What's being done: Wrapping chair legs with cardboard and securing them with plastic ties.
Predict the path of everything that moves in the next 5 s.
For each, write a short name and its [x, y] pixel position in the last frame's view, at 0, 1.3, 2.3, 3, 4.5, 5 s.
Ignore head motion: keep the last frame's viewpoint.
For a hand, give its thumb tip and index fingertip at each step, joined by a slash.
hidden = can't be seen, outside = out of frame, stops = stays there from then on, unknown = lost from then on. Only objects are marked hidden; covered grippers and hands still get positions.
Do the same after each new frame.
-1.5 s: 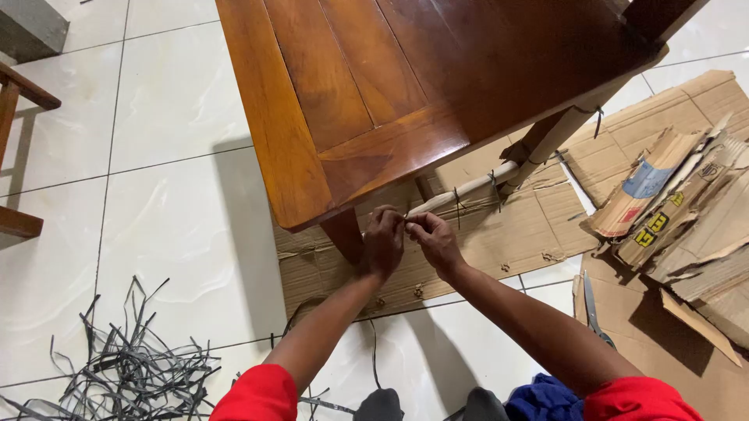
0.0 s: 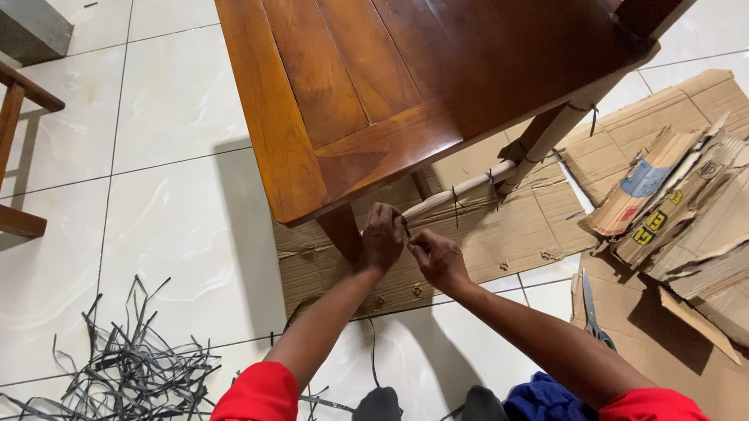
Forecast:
wooden chair: [407, 68] [397, 45] [383, 23] [375, 49] [385, 53] [385, 53]
large flat cardboard sheet with paw prints: [410, 251] [410, 251] [376, 205] [367, 219] stops
cardboard strip with yellow label: [661, 219] [661, 219] [661, 219] [661, 219] [661, 219] [650, 201]
short black plastic tie: [406, 229] [454, 206] stops
left hand: [398, 221]/[397, 220] [246, 89]/[273, 88] [271, 45]/[287, 46] [291, 114]/[299, 100] [447, 294]/[445, 292] [449, 290]/[450, 288]
right hand: [412, 247]/[412, 245] [461, 130]/[496, 104] [477, 59]/[482, 56] [529, 74]/[519, 71] [630, 262]/[645, 244] [647, 247]/[642, 241]

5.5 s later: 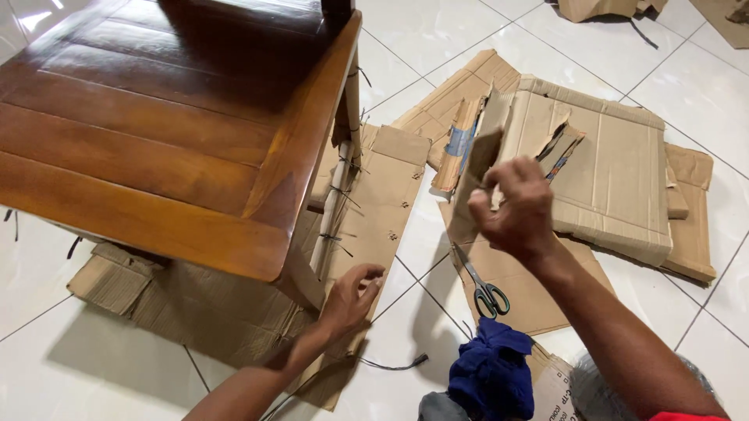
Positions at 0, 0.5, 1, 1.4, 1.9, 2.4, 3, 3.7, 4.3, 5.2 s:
plain folded cardboard piece: [480, 170] [453, 214] [378, 279] [301, 307] [283, 292] [288, 288] [287, 283] [285, 288] [294, 294] [288, 294]
cardboard strip with yellow label: [457, 227] [445, 279] [434, 326] stops
left hand: [379, 282]/[382, 272] [385, 282]/[372, 250] [384, 330]/[365, 282] [328, 322]/[290, 299] [302, 307]/[275, 282] [318, 299]/[282, 285] [316, 296]/[274, 263] [307, 286]/[280, 269] [308, 283]/[292, 254] [288, 301]/[294, 259]
right hand: [480, 189]/[492, 191] [514, 187]/[527, 177] [420, 245]/[413, 231] [319, 288]/[313, 276] [293, 272]/[293, 233] [290, 287]/[285, 249] [288, 297]/[284, 254] [298, 284]/[289, 270] [290, 303]/[270, 254] [293, 309]/[271, 267]

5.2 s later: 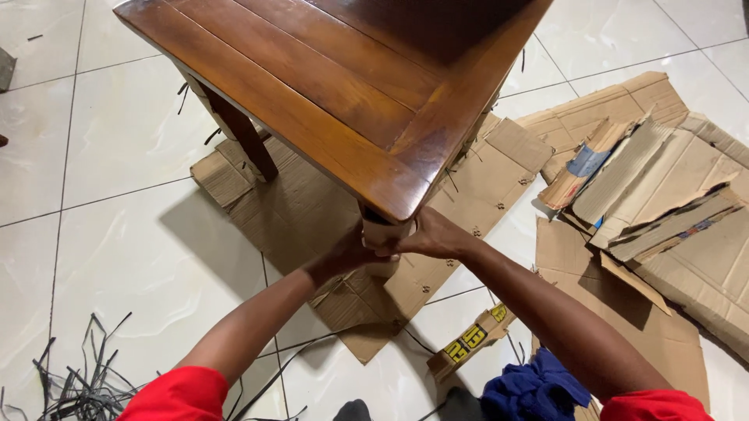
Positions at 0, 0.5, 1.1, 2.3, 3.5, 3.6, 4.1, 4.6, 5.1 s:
plain folded cardboard piece: [383, 243] [384, 245] [376, 229] stops
long black plastic tie: [339, 332] [339, 332] [349, 329] [331, 301] [216, 292] [221, 309] [176, 291] stops
left hand: [384, 249]/[397, 215] [384, 266]/[368, 212] [342, 373]/[353, 344] [365, 284]/[369, 281] [163, 344]/[141, 338] [155, 363]/[115, 353] [203, 418]/[198, 400] [220, 399]/[214, 397] [220, 419]/[213, 413]
right hand: [389, 258]/[378, 214] [397, 261]/[403, 210] [430, 303]/[429, 269] [432, 271]/[434, 267] [306, 353]/[314, 356] [290, 349]/[294, 353] [287, 350]/[288, 347] [286, 345]/[287, 344] [288, 340]/[291, 338]

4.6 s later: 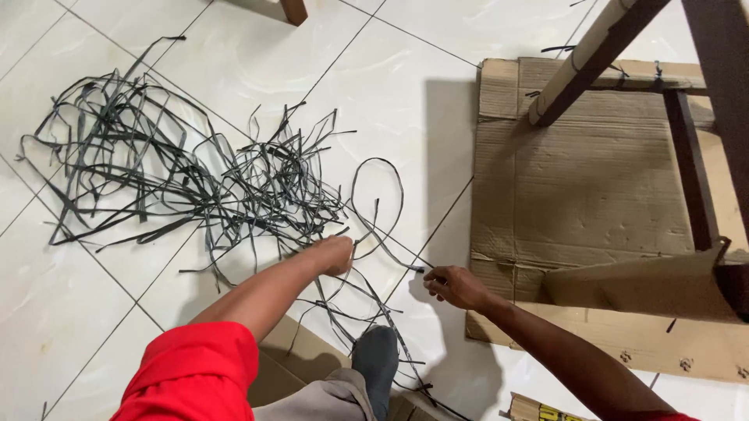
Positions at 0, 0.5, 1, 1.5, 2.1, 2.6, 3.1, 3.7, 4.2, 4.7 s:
short black plastic tie: [367, 234] [360, 235] [369, 211] [411, 245] [506, 258] [564, 299] [587, 346] [626, 344] [624, 342] [607, 342]
left hand: [349, 264]/[345, 258] [342, 279]/[337, 268] [360, 225]/[367, 223] [423, 242]/[422, 230] [499, 274]/[492, 273] [545, 296]/[554, 301] [563, 365]/[558, 353] [597, 338]/[576, 341] [585, 316]/[578, 313] [618, 347]/[603, 341]
right hand: [429, 285]/[426, 283] [437, 285]/[435, 283] [439, 275]/[438, 277] [448, 247]/[445, 257] [513, 248]/[506, 251] [571, 310]/[565, 307] [615, 341]/[615, 339] [693, 347]/[669, 360] [671, 360]/[640, 378] [623, 359]/[622, 343]

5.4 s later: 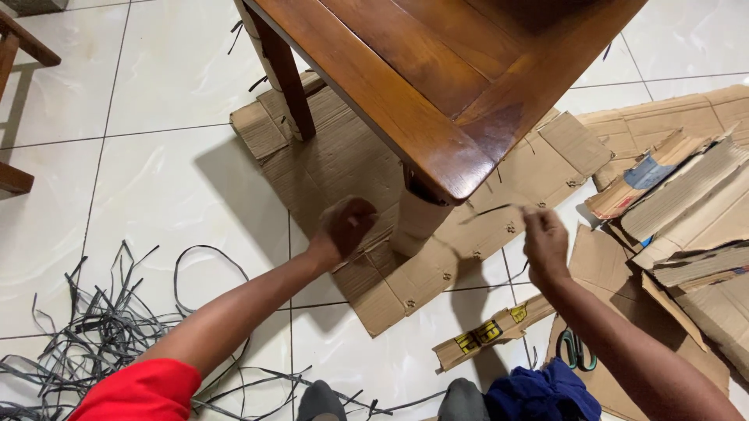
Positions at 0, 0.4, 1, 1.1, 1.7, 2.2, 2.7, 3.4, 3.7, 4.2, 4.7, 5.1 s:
short black plastic tie: [509, 207] [454, 227] [466, 249] [471, 248] [403, 194] [395, 192] [410, 217] [428, 232] [435, 232] [444, 231] [440, 235] [436, 234]
left hand: [377, 215]/[374, 211] [434, 233]/[419, 187] [428, 228]/[427, 190] [433, 241]/[427, 193] [411, 232]/[396, 170] [364, 201]/[377, 187] [404, 215]/[404, 221] [430, 240]/[423, 229] [430, 230]/[434, 225] [439, 225]/[432, 222] [437, 232]/[437, 226] [443, 235]/[430, 230]
right hand: [527, 209]/[524, 214] [453, 213]/[442, 205] [419, 226]/[439, 213] [418, 238]/[427, 178] [421, 228]/[418, 188] [408, 220]/[415, 190] [411, 223]/[423, 196] [429, 222]/[444, 210] [445, 223]/[446, 216] [451, 241]/[447, 240] [450, 261]/[452, 260] [447, 247]/[442, 245]

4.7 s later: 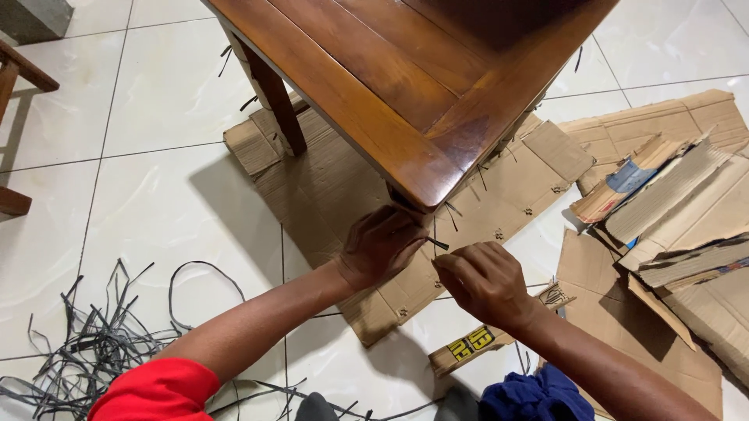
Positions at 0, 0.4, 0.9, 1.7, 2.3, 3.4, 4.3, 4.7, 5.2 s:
short black plastic tie: [428, 239] [424, 237] [421, 242] [419, 238] [415, 241] [411, 229] [420, 226] stops
left hand: [424, 235]/[425, 229] [430, 238]/[418, 233] [422, 240]/[418, 242] [419, 238]/[419, 236] [400, 238]/[418, 237] [386, 239]/[386, 233] [398, 250]/[411, 228] [399, 243]/[407, 227] [388, 249]/[410, 226]
right hand: [438, 263]/[439, 262] [435, 250]/[430, 248] [434, 246]/[437, 238] [432, 247]/[426, 239] [427, 251]/[422, 247] [440, 231]/[438, 224] [444, 233]/[443, 234] [451, 227]/[445, 233] [454, 222]/[449, 232]

